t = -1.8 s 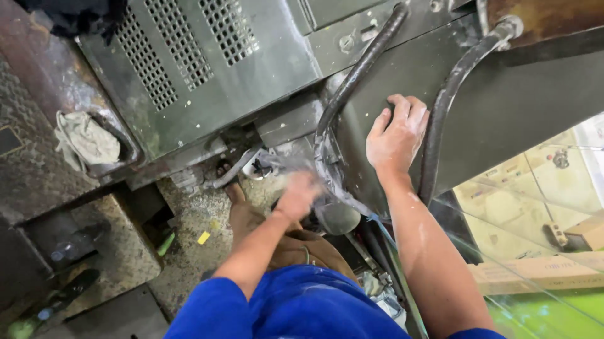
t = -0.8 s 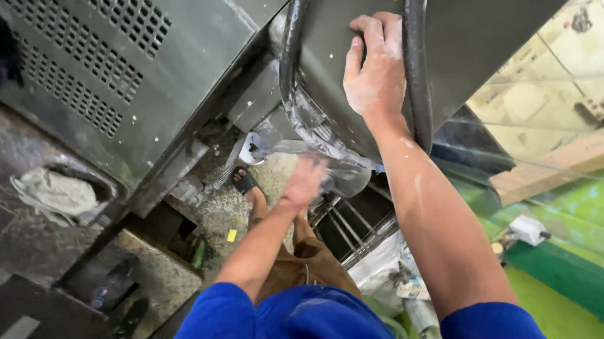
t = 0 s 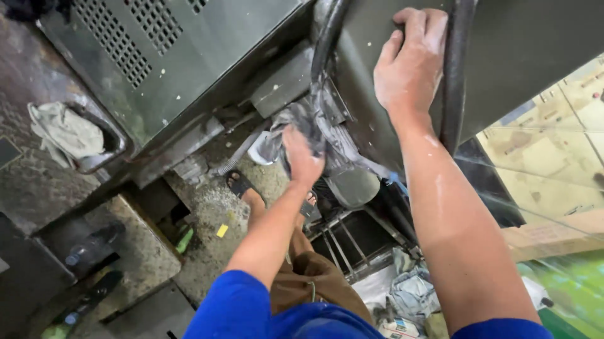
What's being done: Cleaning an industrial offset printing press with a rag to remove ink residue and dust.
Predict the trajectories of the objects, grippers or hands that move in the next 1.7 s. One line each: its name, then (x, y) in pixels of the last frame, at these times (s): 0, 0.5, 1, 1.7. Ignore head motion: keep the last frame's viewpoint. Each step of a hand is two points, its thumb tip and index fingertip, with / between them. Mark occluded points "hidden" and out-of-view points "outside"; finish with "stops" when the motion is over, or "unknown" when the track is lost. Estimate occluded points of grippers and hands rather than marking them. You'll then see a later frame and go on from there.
dark grey rag: (294, 130) (294, 119) (294, 62) (287, 121)
left hand: (321, 150)/(294, 130) (309, 134)/(294, 111) (308, 84)/(300, 58) (315, 145)/(306, 121)
right hand: (400, 38)/(400, 20) (399, 40)/(398, 25) (398, 37)/(397, 20) (393, 41)/(389, 26)

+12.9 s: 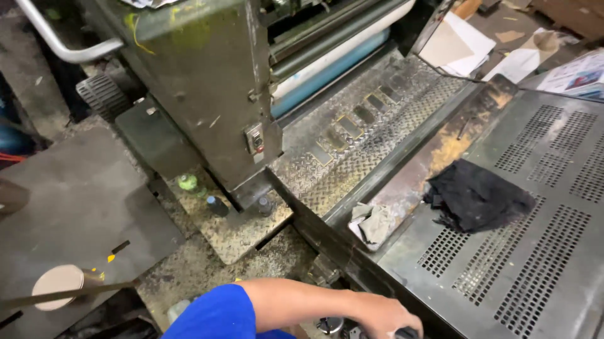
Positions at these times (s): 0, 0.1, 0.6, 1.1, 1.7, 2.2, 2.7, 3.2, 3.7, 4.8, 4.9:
dark grey rag: (406, 333) (420, 327) (458, 328) outside outside outside outside outside outside outside outside
left hand: outside/(419, 335) outside/(432, 324) (458, 335)/(474, 302) outside outside outside outside outside outside outside outside
right hand: (469, 322)/(455, 307) (469, 318)/(455, 302) outside/(429, 330) outside outside outside outside outside outside outside outside

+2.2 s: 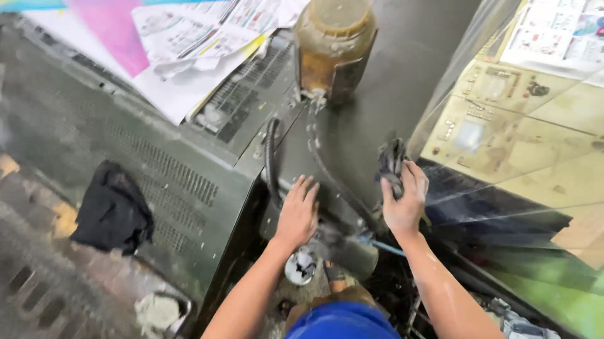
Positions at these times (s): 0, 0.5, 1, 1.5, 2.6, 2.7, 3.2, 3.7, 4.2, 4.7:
dark grey rag: (393, 167) (391, 88) (379, 118) (354, 135) (352, 152) (368, 131) (360, 156) (363, 159) (394, 165) (391, 151)
left hand: (314, 206)/(314, 187) (335, 156)/(323, 136) (332, 152)/(318, 132) (333, 151)/(319, 126) (331, 145)/(322, 129) (329, 144)/(320, 128) (328, 144)/(319, 126) (329, 142)/(319, 125) (332, 145)/(316, 129) (332, 145)/(314, 129)
right hand: (377, 186)/(393, 169) (382, 106)/(388, 92) (383, 134)/(381, 121) (365, 140)/(366, 129) (361, 159)/(356, 144) (373, 139)/(370, 125) (374, 162)/(368, 146) (373, 172)/(366, 157) (393, 165)/(390, 167) (390, 152)/(388, 155)

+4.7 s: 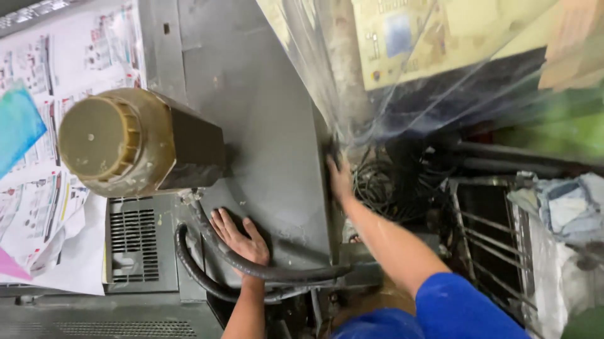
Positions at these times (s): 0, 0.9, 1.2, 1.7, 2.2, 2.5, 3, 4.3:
dark grey rag: (333, 153) (263, 155) (272, 215) (283, 227) (294, 222) (304, 182) (215, 286) (118, 284)
left hand: (247, 216)/(220, 206) (258, 216)/(228, 203) (275, 238)/(243, 217) outside/(283, 324) outside outside outside outside
right hand: (330, 158)/(334, 155) (270, 182)/(261, 162) (285, 222)/(265, 212) (296, 232)/(275, 228) (306, 226)/(293, 218) (304, 193)/(312, 171) (229, 300)/(229, 277) (132, 290)/(106, 278)

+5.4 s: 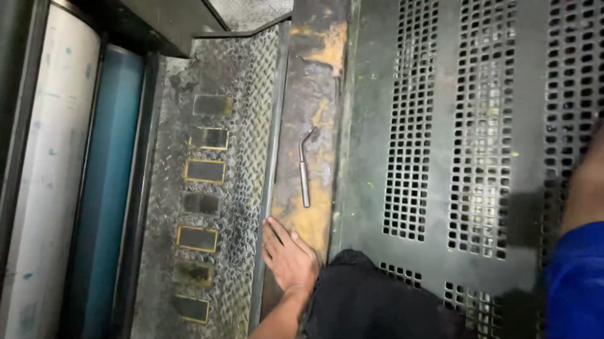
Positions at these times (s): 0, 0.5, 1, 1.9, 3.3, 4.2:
dark grey rag: hidden hidden hidden (375, 187) outside outside
left hand: (295, 228)/(269, 213) (296, 220)/(271, 205) (296, 215)/(270, 201) (295, 212)/(270, 198) (373, 331)/(352, 296) outside

